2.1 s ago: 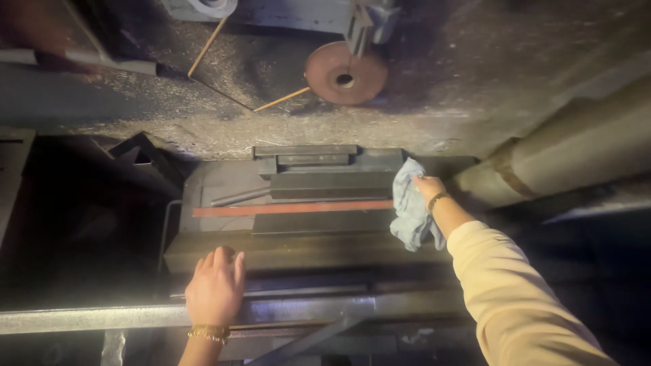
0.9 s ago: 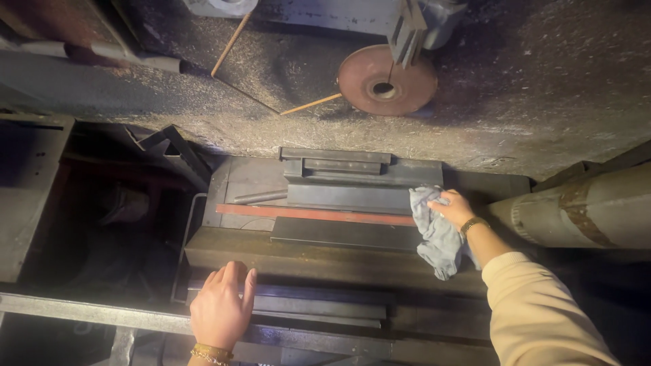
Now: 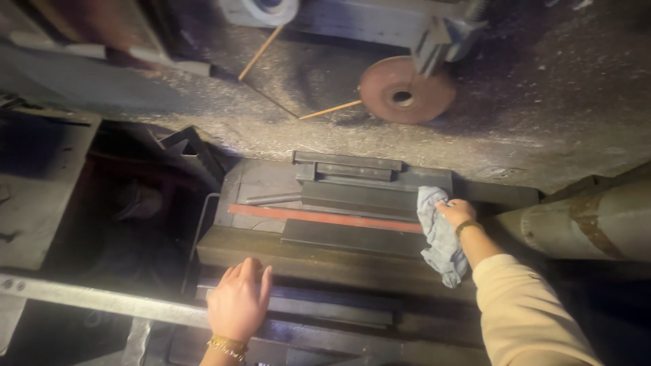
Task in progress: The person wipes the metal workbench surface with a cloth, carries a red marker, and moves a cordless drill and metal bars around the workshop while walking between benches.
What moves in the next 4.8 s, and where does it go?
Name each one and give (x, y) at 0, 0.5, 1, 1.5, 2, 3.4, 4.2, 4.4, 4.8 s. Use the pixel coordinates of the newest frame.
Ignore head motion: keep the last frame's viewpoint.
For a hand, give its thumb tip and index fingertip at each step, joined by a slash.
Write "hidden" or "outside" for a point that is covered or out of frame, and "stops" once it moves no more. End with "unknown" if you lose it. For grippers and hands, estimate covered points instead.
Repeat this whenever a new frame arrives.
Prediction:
light blue-grey cloth: (440, 236) (444, 245) (427, 255) (259, 244) (194, 232) outside outside outside outside
left hand: (269, 269)/(257, 277) (267, 272)/(252, 283) (262, 274)/(248, 282) (219, 300)/(220, 288) outside outside outside outside outside
right hand: (436, 203)/(447, 204) (435, 218)/(442, 209) (405, 239)/(413, 232) (258, 234)/(256, 232) (196, 209)/(191, 212) outside outside outside outside

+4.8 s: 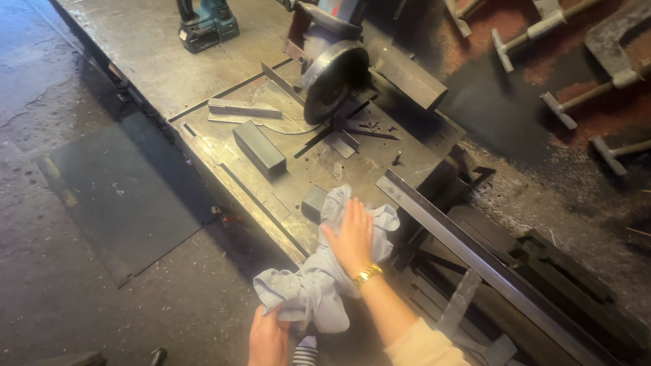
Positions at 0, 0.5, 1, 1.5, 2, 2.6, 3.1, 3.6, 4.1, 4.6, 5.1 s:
light blue-grey cloth: (321, 274) (320, 273) (334, 280) (334, 289) (335, 290) (283, 282) (204, 292) (113, 215) (60, 168) outside outside
longer grey square steel tube: (317, 204) (317, 204) (317, 204) (328, 207) (329, 207) (316, 213) (239, 211) (143, 158) (84, 135) (8, 85) (9, 67)
left hand: (286, 318)/(287, 296) (288, 295)/(295, 294) (309, 297)/(317, 300) (311, 323)/(319, 317) (302, 319)/(309, 310) (214, 309)/(227, 308) (132, 315)/(142, 300) (52, 222)/(61, 212) (6, 167)/(13, 166) outside outside
right hand: (328, 221)/(350, 197) (356, 215)/(343, 203) (377, 225)/(372, 211) (373, 242)/(378, 227) (363, 227)/(365, 234) (346, 228)/(351, 239) (272, 223)/(277, 221) (169, 157)/(173, 158) (109, 134)/(112, 138) (36, 98)/(40, 105) (37, 80)/(43, 84)

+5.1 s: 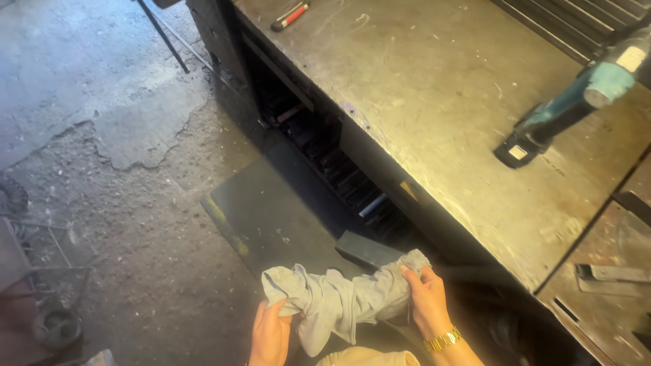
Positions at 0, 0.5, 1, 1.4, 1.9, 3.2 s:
light blue-grey cloth: (338, 300) (313, 248) (302, 246) (316, 238) (328, 196) (327, 208)
longer grey square steel tube: (370, 252) (348, 202) (339, 219) (346, 207) (363, 173) (353, 176)
left hand: (285, 304)/(286, 297) (267, 260)/(271, 246) (266, 252)/(274, 239) (297, 248)/(303, 237) (313, 200)/(316, 201) (322, 199)/(324, 198)
right hand: (403, 268)/(430, 287) (373, 234)/(384, 251) (346, 247)/(345, 253) (346, 224)/(346, 225) (358, 186)/(356, 185) (342, 202)/(340, 204)

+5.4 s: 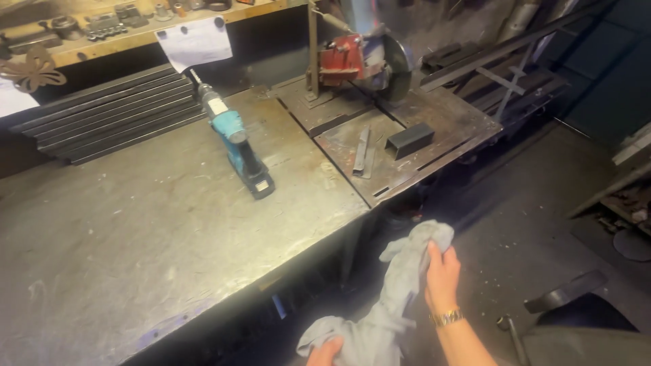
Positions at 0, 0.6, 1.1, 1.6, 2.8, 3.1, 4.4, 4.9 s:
light blue-grey cloth: (387, 305) (450, 181) (434, 170) (422, 211) outside outside hidden hidden
shorter dark square steel tube: (410, 141) (410, 141) (410, 141) (416, 165) (280, 362) (268, 335) hidden hidden
left hand: (341, 358)/(343, 340) (438, 187)/(446, 192) (422, 178)/(427, 183) (400, 220)/(410, 224) outside outside unknown
right hand: (433, 245)/(431, 241) (457, 124)/(459, 140) (423, 129)/(432, 135) (441, 163)/(440, 167) (309, 353)/(316, 353) (288, 332)/(292, 333) unknown

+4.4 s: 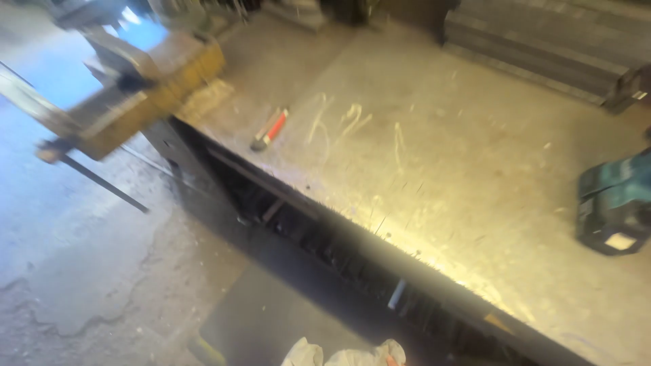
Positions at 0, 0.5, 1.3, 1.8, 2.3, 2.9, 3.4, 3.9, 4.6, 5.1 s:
light blue-grey cloth: hidden hidden outside (604, 292) (454, 138) (327, 135) (468, 195) stops
red marker: (271, 129) (271, 129) (271, 129) (271, 129) (271, 129) (278, 137) (267, 142) (313, 171) (299, 199) (268, 224)
teal cordless drill: (615, 203) (615, 203) (615, 203) (615, 203) (615, 203) (615, 203) (615, 203) outside hidden hidden

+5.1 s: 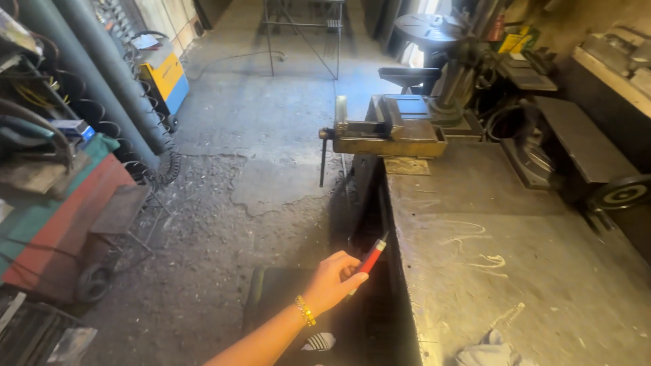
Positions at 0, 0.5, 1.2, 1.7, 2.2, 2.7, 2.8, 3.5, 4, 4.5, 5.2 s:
light blue-grey cloth: (493, 353) (493, 353) (493, 353) (493, 353) outside outside outside outside outside hidden hidden
red marker: (370, 260) (405, 276) (442, 301) (445, 311) (474, 311) (479, 358) outside outside outside hidden hidden
left hand: (364, 276)/(360, 275) (396, 290)/(397, 282) (432, 314)/(434, 306) (434, 323)/(437, 315) (457, 320)/(459, 314) (462, 356)/(467, 356) outside outside outside unknown

